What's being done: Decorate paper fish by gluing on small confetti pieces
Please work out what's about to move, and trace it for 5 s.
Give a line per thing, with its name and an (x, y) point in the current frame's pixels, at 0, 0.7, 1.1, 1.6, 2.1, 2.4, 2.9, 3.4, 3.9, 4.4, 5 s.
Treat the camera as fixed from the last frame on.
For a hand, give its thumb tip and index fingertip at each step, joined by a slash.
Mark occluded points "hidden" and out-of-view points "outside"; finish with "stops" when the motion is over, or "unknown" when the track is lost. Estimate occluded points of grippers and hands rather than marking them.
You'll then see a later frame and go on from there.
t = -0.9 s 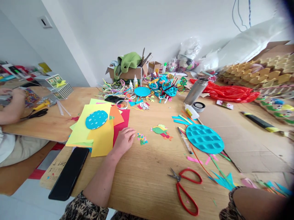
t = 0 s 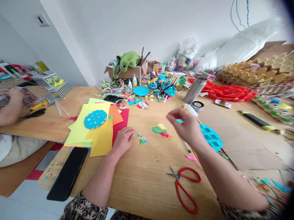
green paper fish: (157, 130) (158, 127) (156, 142) (162, 147) stops
pink paper fish: hidden (153, 128) (153, 128) (153, 128) (153, 128) (153, 128) (155, 129) (157, 130) (157, 130) (159, 131) (168, 140)
yellow paper fish: (161, 126) (161, 126) (161, 126) (159, 127) (157, 127) (158, 126) (159, 120) stops
red paper fish: (164, 134) (164, 134) (164, 134) (164, 134) (164, 134) (164, 134) (162, 131) (161, 126) (160, 124) stops
orange paper fish: (168, 136) hidden hidden hidden hidden hidden hidden (162, 134) (162, 129) stops
left hand: (133, 134)/(137, 132) (133, 134)/(136, 132) (135, 135)/(139, 133) (161, 164)/(163, 154) (161, 156)/(161, 147) (157, 139)/(155, 131) (157, 140)/(155, 133) (158, 141)/(154, 135) (158, 141)/(154, 136) (163, 144)/(160, 140) (169, 163)/(163, 154)
right hand: (164, 120)/(165, 119) (160, 128)/(162, 129) (161, 140)/(163, 142) (166, 130)/(160, 129) (167, 128)/(159, 126) (167, 129)/(159, 127) (168, 129)/(159, 128) (165, 132)/(155, 131) (169, 130)/(159, 126) (164, 133)/(156, 133) (160, 135)/(166, 133)

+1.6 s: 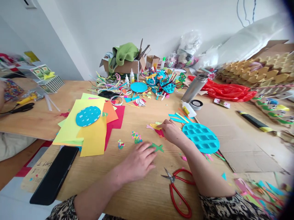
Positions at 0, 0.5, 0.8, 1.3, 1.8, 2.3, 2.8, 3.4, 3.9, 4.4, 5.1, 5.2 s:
green paper fish: (157, 148) (157, 148) (157, 148) (157, 148) (157, 148) (157, 148) (157, 148) (159, 148) (154, 156) (154, 150) (151, 132) (149, 131)
pink paper fish: (149, 126) (149, 126) (149, 127) (150, 128) (153, 129) (153, 130) (155, 131) (164, 143) (164, 143) (164, 143) (165, 147) (164, 147)
yellow paper fish: (156, 126) (153, 126) (154, 125) (155, 119) stops
red paper fish: (159, 132) (159, 132) (159, 132) (158, 130) (157, 125) (157, 123) stops
orange paper fish: hidden hidden hidden hidden (158, 133) (158, 128) (157, 127) (159, 127) stops
left hand: (155, 165)/(158, 155) (156, 157)/(157, 147) (152, 139)/(151, 130) (152, 140)/(151, 132) (153, 141)/(150, 134) (153, 141)/(150, 135) (158, 144)/(155, 140) (164, 164)/(158, 154) (157, 171)/(153, 163) (157, 167)/(154, 156) (154, 145)/(153, 137) (158, 148)/(156, 140)
right hand: (163, 129)/(157, 128) (163, 127)/(155, 125) (163, 128)/(156, 126) (164, 128)/(156, 127) (162, 132)/(152, 130) (165, 130)/(156, 125) (161, 133)/(152, 132) (156, 134)/(163, 133) (159, 140)/(160, 134) (163, 146)/(163, 139) (166, 147)/(165, 140) (166, 147)/(165, 141)

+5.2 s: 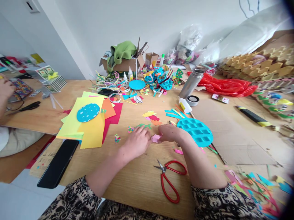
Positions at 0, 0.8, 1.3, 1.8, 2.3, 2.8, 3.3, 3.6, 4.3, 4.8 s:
blue round dimpled tray: (196, 132) (196, 132) (196, 132) (194, 131) (194, 131) (202, 119) (197, 119) (195, 113) (168, 108) (168, 108)
pink paper fish: (156, 139) (152, 145) (148, 146) stops
left hand: (151, 141)/(151, 134) (147, 154)/(149, 151) (146, 151)/(149, 148) (144, 150)/(149, 147) (144, 151)/(147, 149) stops
right hand: (160, 141)/(160, 136) (179, 124)/(180, 122) (203, 123)/(207, 127) (205, 127)/(209, 131) (206, 124)/(210, 129) (213, 117)/(211, 118) (209, 112)/(211, 113) (206, 109)/(206, 110) (179, 112)/(181, 113) (173, 127)/(176, 130)

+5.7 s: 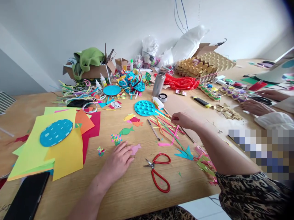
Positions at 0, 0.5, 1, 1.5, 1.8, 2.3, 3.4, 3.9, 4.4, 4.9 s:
yellow paper strip: hidden hidden hidden hidden hidden hidden (165, 113) (133, 141) (134, 155) (135, 156)
left hand: (132, 157)/(136, 152) (132, 157)/(136, 153) (132, 157)/(136, 153) (132, 157)/(136, 153) (132, 157)/(135, 153) (132, 157)/(135, 153) (131, 151)/(136, 146) (139, 142)/(138, 145) (129, 141)/(127, 145) (130, 148)/(131, 148)
right hand: (174, 122)/(173, 123) (158, 123)/(158, 126) (157, 128)/(157, 128) (158, 124)/(157, 126) (158, 117)/(158, 120) (152, 118)/(150, 118) (163, 107)/(164, 109) (135, 140)/(136, 145) (128, 156)/(137, 163) (137, 161)/(133, 153)

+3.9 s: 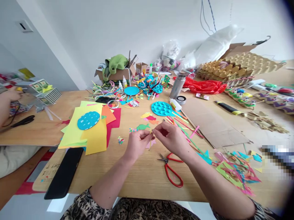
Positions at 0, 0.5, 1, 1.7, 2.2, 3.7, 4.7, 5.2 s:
yellow paper strip: (151, 133) (151, 145) (150, 150) (152, 161) (152, 160) (151, 160) (152, 161) (153, 166)
orange paper strip: hidden hidden hidden hidden hidden (178, 128) (177, 138) (157, 156)
left hand: (157, 134)/(155, 137) (147, 133)/(145, 137) (145, 141)/(146, 142) (144, 142)/(146, 144) (144, 143)/(146, 140) (144, 142)/(145, 144) (145, 143)/(145, 144) (146, 142)/(147, 142)
right hand: (154, 132)/(154, 136) (146, 145)/(153, 153) (152, 153)/(148, 147) (148, 158)/(145, 154) (148, 158)/(145, 154) (176, 130)/(176, 132) (171, 132)/(173, 135) (156, 155)/(158, 156)

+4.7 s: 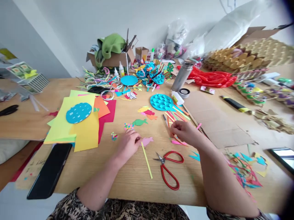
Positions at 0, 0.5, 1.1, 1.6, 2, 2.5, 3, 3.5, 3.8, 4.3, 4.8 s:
red-handled scissors: (169, 166) (169, 166) (169, 166) (169, 166) (169, 166) (169, 166) (170, 168) (172, 166) (177, 163) (180, 175) (170, 169)
yellow paper strip: (147, 159) (148, 166) stops
orange paper strip: (176, 137) (152, 155) (155, 162) (164, 148) (156, 160) (167, 160) (156, 142) (149, 143) (150, 143) (153, 144) (158, 146)
left hand: (140, 140)/(141, 141) (141, 139)/(143, 140) (141, 140)/(144, 140) (143, 133)/(143, 136) (160, 137)/(164, 151) (178, 158)/(172, 156) (162, 143)/(154, 143) (155, 140)/(150, 145) (154, 142)/(151, 146) (158, 146)/(153, 146) (158, 149)/(155, 149)
right hand: (170, 130)/(171, 133) (151, 154)/(153, 155) (152, 156)/(153, 156) (160, 144)/(164, 147) (171, 166)/(168, 167) (171, 170)/(166, 167) (170, 174)/(172, 165) (183, 168)/(177, 171) (184, 166)/(184, 171) (168, 164)/(171, 179) (160, 161)/(165, 175)

